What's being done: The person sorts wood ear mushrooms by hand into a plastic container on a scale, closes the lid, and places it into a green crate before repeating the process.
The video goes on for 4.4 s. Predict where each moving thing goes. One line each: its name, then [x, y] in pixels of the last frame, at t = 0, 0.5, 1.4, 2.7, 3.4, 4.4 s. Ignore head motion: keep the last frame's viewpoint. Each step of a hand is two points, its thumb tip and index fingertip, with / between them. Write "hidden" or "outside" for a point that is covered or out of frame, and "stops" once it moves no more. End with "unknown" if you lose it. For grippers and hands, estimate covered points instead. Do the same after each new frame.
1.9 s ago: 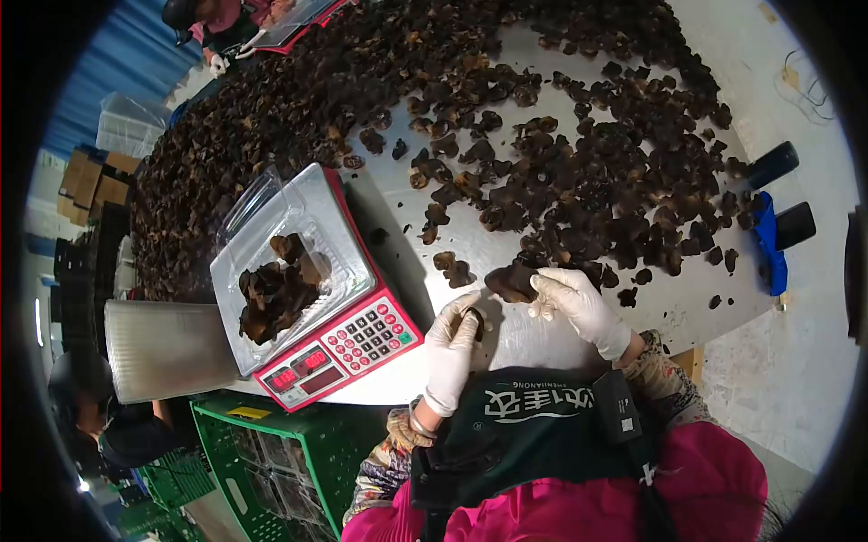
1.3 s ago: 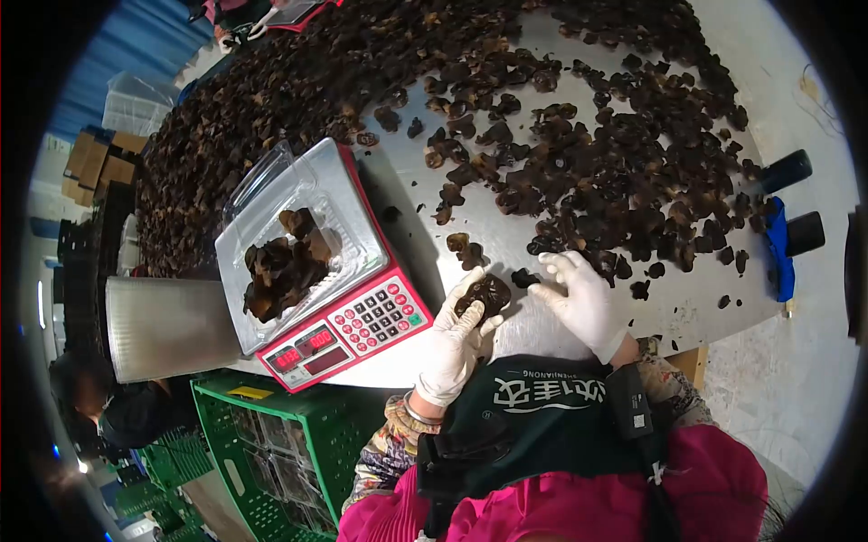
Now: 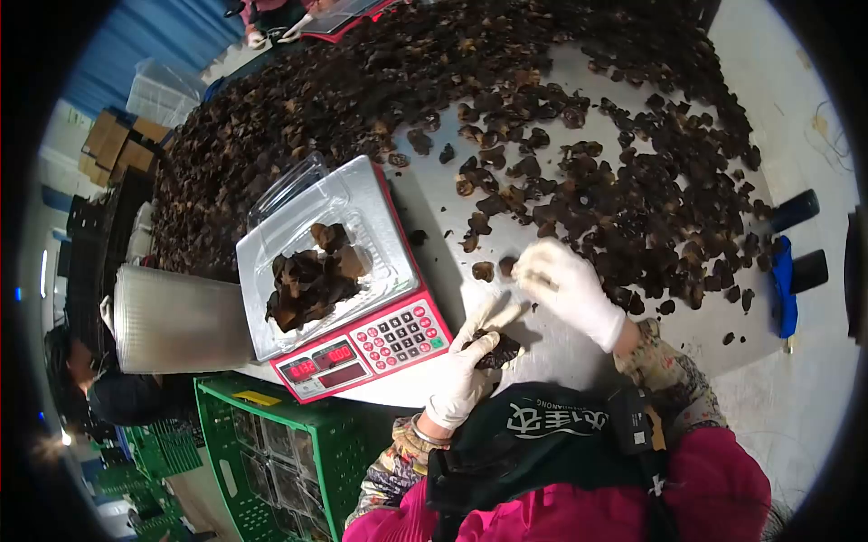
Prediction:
handful of wood ear mushrooms: [496, 350] [498, 345] [494, 342] [265, 304] hidden hidden
left hand: [495, 337]/[501, 304] [493, 342]/[500, 310] [490, 338]/[498, 308] [242, 311]/[229, 258] [314, 313]/[292, 247] [233, 381]/[241, 358]
right hand: [522, 289]/[521, 280] [505, 218]/[501, 204] [493, 186]/[494, 178] [371, 267]/[364, 256] [403, 280]/[397, 264] [488, 152]/[480, 145]

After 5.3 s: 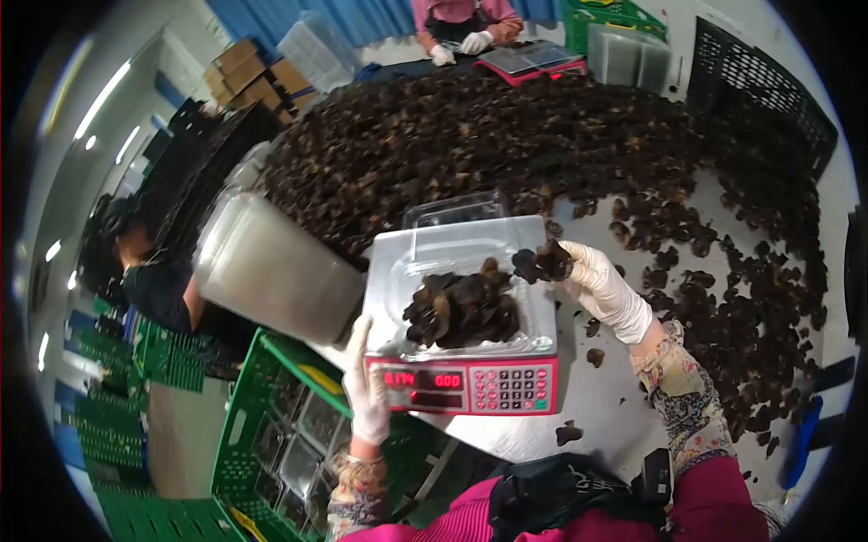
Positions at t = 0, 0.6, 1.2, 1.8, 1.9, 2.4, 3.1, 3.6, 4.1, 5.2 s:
clear plastic clamshell container: [461, 291] [461, 291] [461, 291] [450, 285] [454, 279] [463, 274] [476, 283] [442, 345] [326, 408] [297, 474]
small clump of wood ear mushrooms: [542, 263] [489, 284] hidden hidden hidden hidden hidden hidden hidden hidden
left hand: [376, 359]/[361, 322] [392, 287]/[392, 246] [423, 301]/[423, 275] [358, 240]/[385, 233] [338, 245]/[376, 227] [351, 228]/[386, 225] [422, 334]/[427, 313] [361, 411]/[356, 352] [283, 448]/[268, 416] [304, 475]/[287, 465]
right hand: [561, 268]/[537, 252] [526, 286]/[518, 271] [484, 322]/[485, 279] [522, 286]/[507, 310] [539, 272]/[517, 296] [552, 275]/[525, 295] [537, 304]/[529, 283] [512, 364]/[510, 314] [420, 410]/[415, 366] [525, 393]/[514, 387]

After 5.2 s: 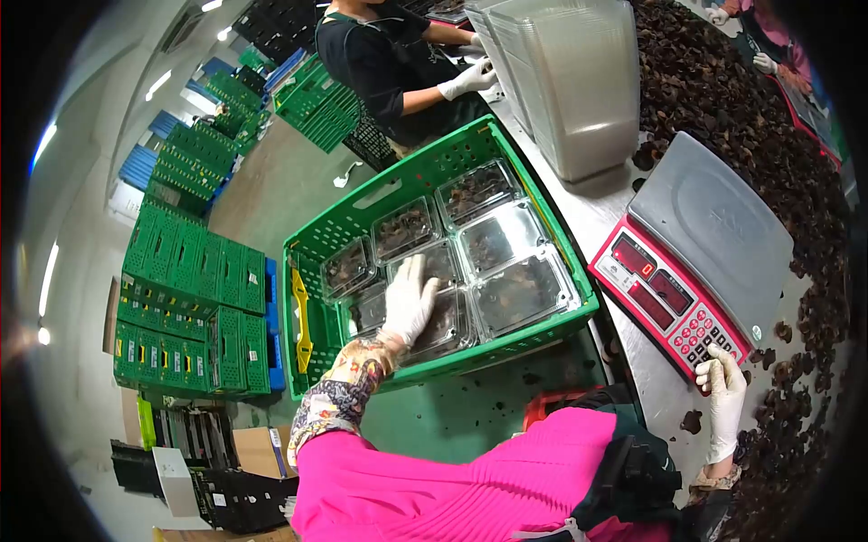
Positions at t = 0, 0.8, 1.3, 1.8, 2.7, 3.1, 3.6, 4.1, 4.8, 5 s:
clear plastic clamshell container: hidden hidden hidden [744, 171] [743, 244] stops
handful of wood ear mushrooms: hidden hidden hidden hidden [697, 437] [704, 445] [712, 436] [714, 437] [713, 421] [718, 385]
left hand: [437, 285]/[421, 262] [566, 36]/outside [527, 3]/outside [721, 202]/[730, 198] [747, 438]/[737, 458] [753, 430]/[739, 462] [748, 443]/[754, 438] [756, 435]/[763, 434] [757, 416]/[761, 418] [751, 406]/[763, 399]
right hand: [714, 362]/[708, 350] [688, 422]/[688, 402] [775, 467]/[767, 478] [779, 494]/[778, 490] [774, 474]/[778, 469] [744, 483]/[749, 476] [778, 432]/[786, 424] [760, 461]/[764, 450] [767, 428]/[771, 422] [771, 439]/[777, 438]

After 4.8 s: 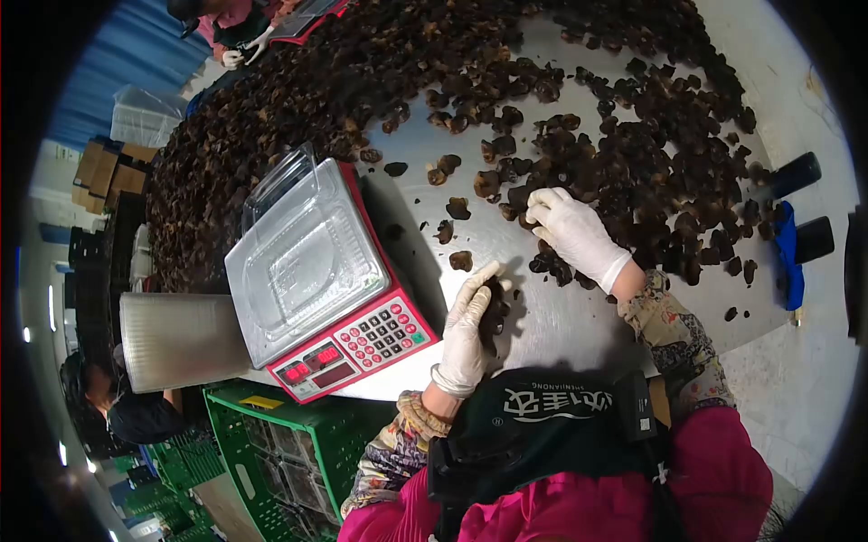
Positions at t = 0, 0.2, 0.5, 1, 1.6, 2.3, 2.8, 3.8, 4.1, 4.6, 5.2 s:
handful of wood ear mushrooms: [494, 310] [455, 295] [503, 313] [494, 300] [304, 272] stops
handful of wood ear mushrooms: hidden hidden hidden hidden hidden [471, 299] [478, 313] [474, 310] [489, 332] [473, 363] [439, 352]
left hand: [480, 287]/[498, 265] [469, 287]/[469, 263] [476, 274]/[517, 278] [475, 277]/[497, 267] [342, 281]/[326, 253] [441, 268]/[479, 265] [461, 294]/[485, 295] [461, 300]/[486, 290] [475, 311]/[500, 304] [468, 346]/[489, 332] [431, 336]/[442, 314]
right hand: [539, 228]/[533, 222] [552, 229]/[556, 218] [528, 279]/[525, 255] [527, 241]/[520, 235] [520, 234]/[521, 222] [464, 225]/[458, 217] [443, 160]/[444, 150] [470, 310]/[450, 276] [457, 217]/[450, 201] [519, 299]/[508, 285] [462, 269]/[458, 253]

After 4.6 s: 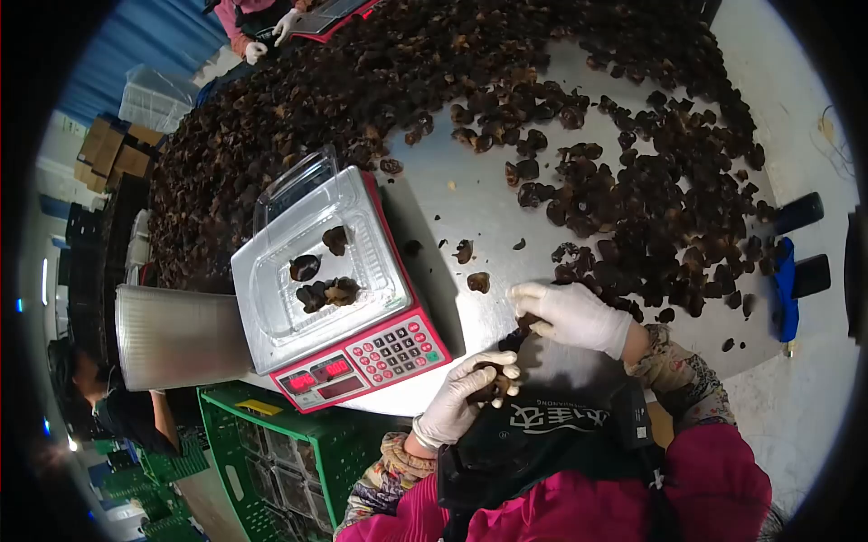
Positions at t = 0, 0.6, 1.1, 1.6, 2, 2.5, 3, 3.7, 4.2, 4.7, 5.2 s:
handful of wood ear mushrooms: [490, 385] [457, 373] [408, 365] [320, 299] [320, 299] hidden hidden hidden hidden hidden hidden
handful of wood ear mushrooms: hidden hidden hidden hidden [413, 393] [491, 363] [519, 367] [487, 409] [506, 317] [447, 394] [465, 396]
left hand: [488, 369]/[507, 356] [452, 358]/[462, 336] [379, 359]/[393, 327] [322, 335]/[303, 300] [398, 376]/[428, 376] [497, 370]/[502, 341] [505, 357]/[524, 346] [485, 386]/[504, 394] [507, 314]/[503, 302] [439, 386]/[454, 347] [473, 378]/[480, 373]
right hand: [535, 324]/[525, 310] [483, 292]/[480, 275] [524, 303]/[503, 287] [505, 319]/[499, 306] [482, 379]/[496, 360] [542, 358]/[545, 344] [617, 292]/[618, 269] [569, 309]/[572, 289] [603, 303]/[605, 293] [558, 305]/[555, 295] [539, 322]/[540, 312]

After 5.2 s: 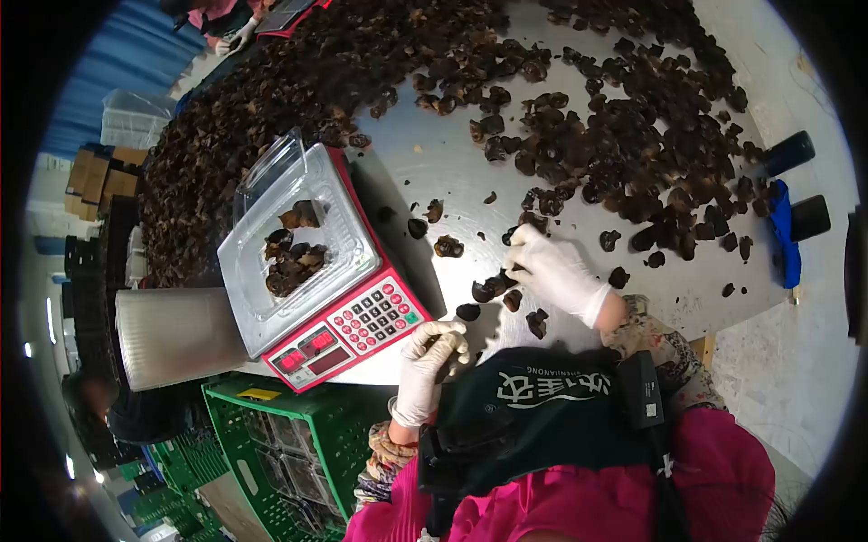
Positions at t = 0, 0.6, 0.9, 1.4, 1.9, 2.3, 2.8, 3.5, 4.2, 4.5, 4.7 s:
handful of wood ear mushrooms: [443, 354] [453, 248] [436, 304] [488, 321] [495, 333] [503, 335] [504, 335] [276, 247] [288, 240] stops
small clump of wood ear mushrooms: hidden hidden hidden hidden hidden hidden [417, 227] [417, 227] [415, 213] [445, 233] [457, 254]
left hand: [450, 334]/[457, 329] [457, 247]/[451, 232] [452, 290]/[456, 265] [522, 319]/[524, 315] [479, 306]/[503, 302] [478, 303]/[515, 297] [491, 310]/[513, 298] [273, 261]/[252, 226] [417, 226]/[410, 209] [454, 236]/[449, 210] [427, 245]/[454, 223]
right hand: [516, 272]/[516, 262] [565, 258]/[554, 241] [586, 245]/[583, 234] [575, 274]/[570, 256] [510, 342]/[512, 320] [494, 365]/[494, 300] [521, 343]/[494, 268] [556, 236]/[552, 229] [511, 292]/[514, 288] [589, 277]/[587, 273] [580, 274]/[576, 272]

